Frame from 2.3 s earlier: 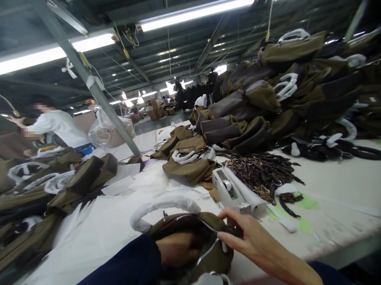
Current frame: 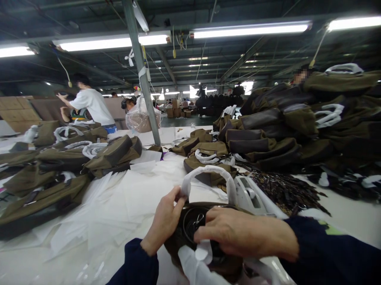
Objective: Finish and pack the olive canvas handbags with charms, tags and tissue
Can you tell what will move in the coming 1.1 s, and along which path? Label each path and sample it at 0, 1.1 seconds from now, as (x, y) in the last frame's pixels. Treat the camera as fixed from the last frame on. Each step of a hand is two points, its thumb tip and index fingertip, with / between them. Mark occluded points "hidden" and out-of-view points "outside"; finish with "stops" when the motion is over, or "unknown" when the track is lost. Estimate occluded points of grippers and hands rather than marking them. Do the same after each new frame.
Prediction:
olive canvas handbag with white-wrapped handles: (208, 241) (222, 221)
left hand: (185, 197)/(185, 201) (174, 195)/(187, 190)
right hand: (225, 244)/(201, 245) (261, 197)/(247, 191)

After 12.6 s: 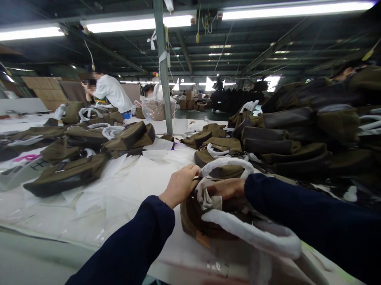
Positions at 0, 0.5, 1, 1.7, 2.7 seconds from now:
olive canvas handbag with white-wrapped handles: (223, 214) (227, 212) (212, 212) (221, 211) (222, 210)
crumpled beige stuffing paper: hidden hidden (252, 173) (263, 197) (273, 204)
left hand: (196, 180)/(199, 179) (190, 207)/(190, 202) (183, 203)/(181, 207) (239, 209)/(242, 177) (242, 210)/(252, 184)

